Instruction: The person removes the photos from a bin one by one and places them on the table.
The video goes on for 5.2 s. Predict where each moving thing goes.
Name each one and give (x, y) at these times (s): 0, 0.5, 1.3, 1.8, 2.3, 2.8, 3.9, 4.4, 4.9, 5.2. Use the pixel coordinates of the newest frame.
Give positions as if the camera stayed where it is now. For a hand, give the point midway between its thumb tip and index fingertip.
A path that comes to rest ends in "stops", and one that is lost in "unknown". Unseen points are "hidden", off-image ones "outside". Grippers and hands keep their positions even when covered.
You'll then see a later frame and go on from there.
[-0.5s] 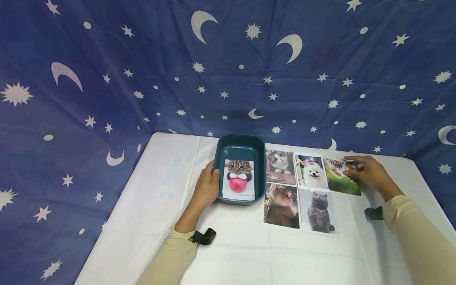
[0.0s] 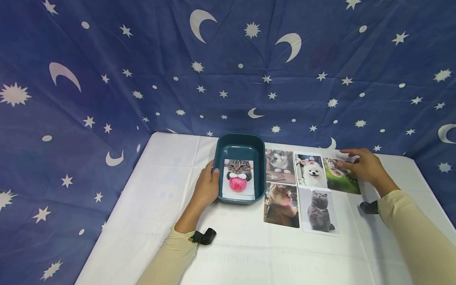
photo of tabby cat with pink yarn ball: (239, 179) (239, 179) (239, 179) (237, 180) (237, 182) (236, 181) (254, 169) (324, 178) (357, 208) (355, 215)
right hand: (337, 157) (294, 137) (226, 154) (226, 162) (226, 167) (227, 167) (257, 160) (328, 170) (356, 195) (353, 204)

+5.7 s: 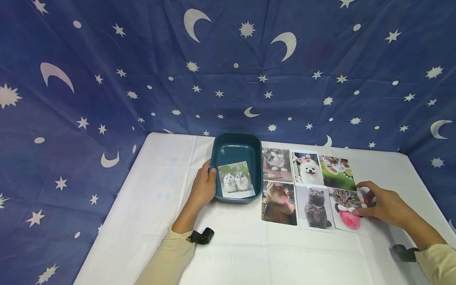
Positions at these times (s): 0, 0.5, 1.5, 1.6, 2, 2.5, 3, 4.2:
right hand: (353, 201) (320, 177) (219, 151) (220, 152) (224, 161) (227, 166) (230, 167) (234, 172)

